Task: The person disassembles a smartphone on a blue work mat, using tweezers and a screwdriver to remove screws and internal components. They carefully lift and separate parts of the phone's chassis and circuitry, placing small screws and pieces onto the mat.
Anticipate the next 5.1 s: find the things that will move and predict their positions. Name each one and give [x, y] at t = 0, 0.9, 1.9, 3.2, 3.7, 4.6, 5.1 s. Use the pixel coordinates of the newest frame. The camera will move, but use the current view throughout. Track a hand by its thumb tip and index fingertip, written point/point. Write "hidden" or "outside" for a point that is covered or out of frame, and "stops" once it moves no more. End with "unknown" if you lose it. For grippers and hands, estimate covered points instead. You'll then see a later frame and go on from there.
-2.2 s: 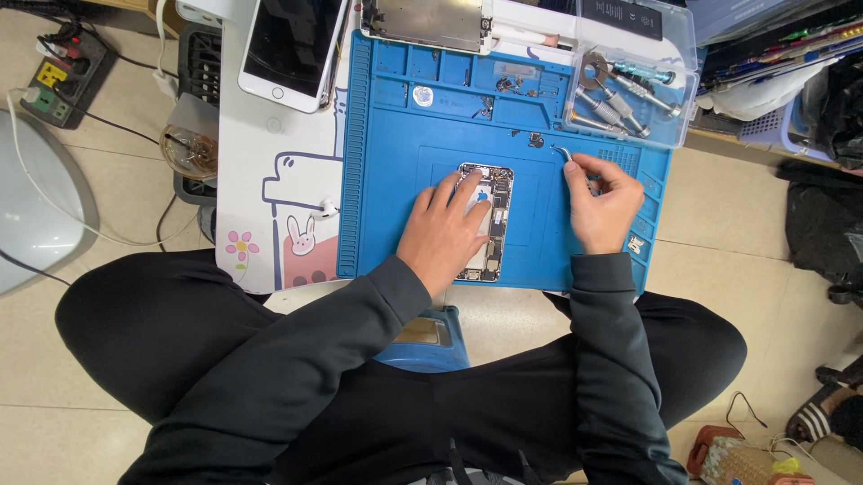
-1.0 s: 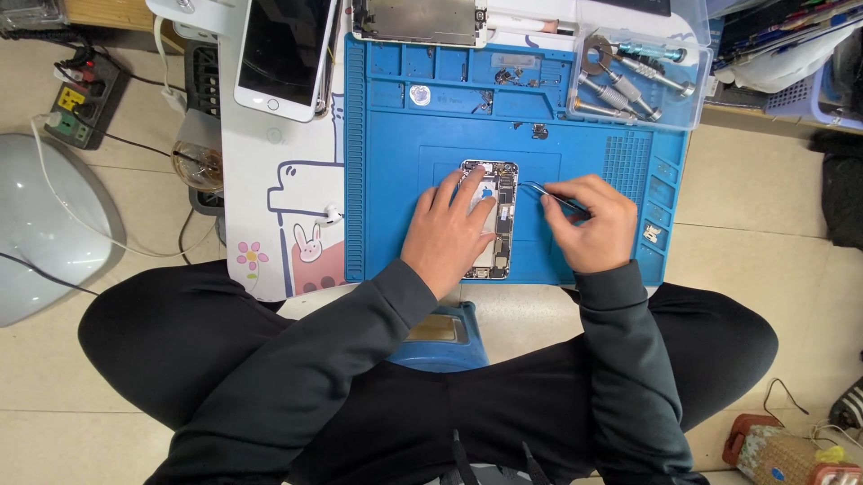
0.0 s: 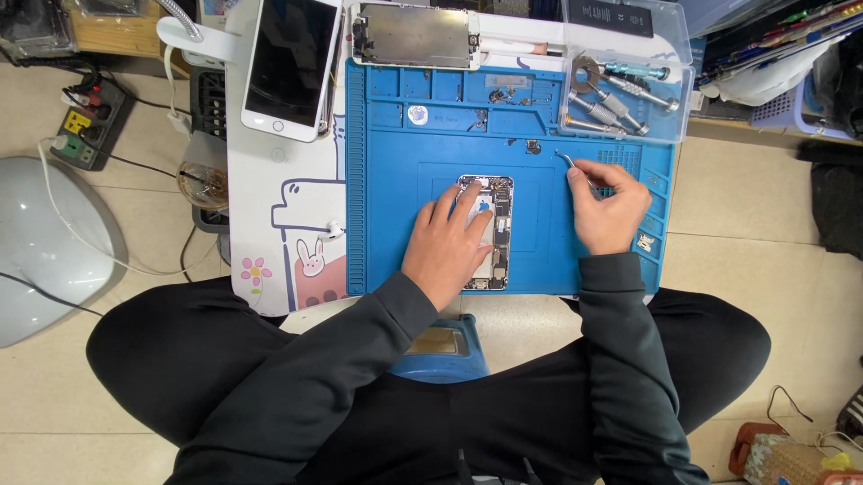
metal tweezers: [583, 175] [585, 176] [584, 194] [579, 209] stops
silver precision screwdriver: [639, 92] [639, 92] [639, 92] [639, 92] [651, 93] [684, 121] [584, 186]
left hand: [489, 246]/[486, 215] [488, 246]/[486, 215] [498, 245]/[490, 200] [483, 238]/[472, 197] [486, 240]/[478, 186] [484, 241]/[486, 191] [488, 243]/[492, 196]
right hand: [575, 169]/[574, 161] [576, 173]/[576, 163] [582, 194]/[590, 181] [620, 109]/[631, 103] [646, 94]/[651, 83] [676, 106]/[676, 111] [568, 174]/[584, 172]

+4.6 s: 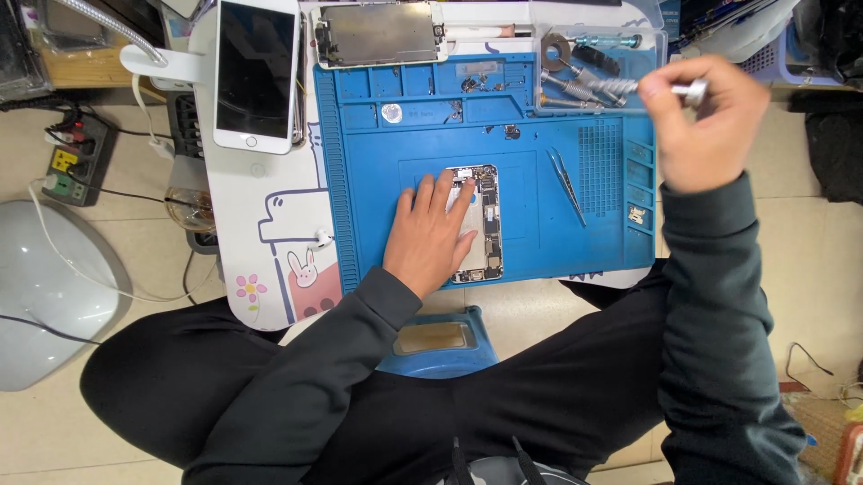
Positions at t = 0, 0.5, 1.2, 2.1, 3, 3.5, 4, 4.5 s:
silver precision screwdriver: [647, 89] [557, 166] [541, 151] [514, 149] [476, 161] [524, 150] hidden hidden
left hand: [474, 231]/[469, 182] [477, 234]/[476, 186] [476, 233]/[473, 181] [482, 232]/[477, 182] [485, 233]/[477, 183] [482, 228]/[477, 184] [487, 234]/[489, 188] [491, 241]/[478, 182]
right hand: [646, 74]/[647, 78] [546, 156]/[562, 152] [528, 159]/[561, 129] [508, 159]/[559, 117] [501, 160]/[512, 133] [502, 155]/[497, 129] [512, 163]/[509, 140] [507, 159]/[497, 136]

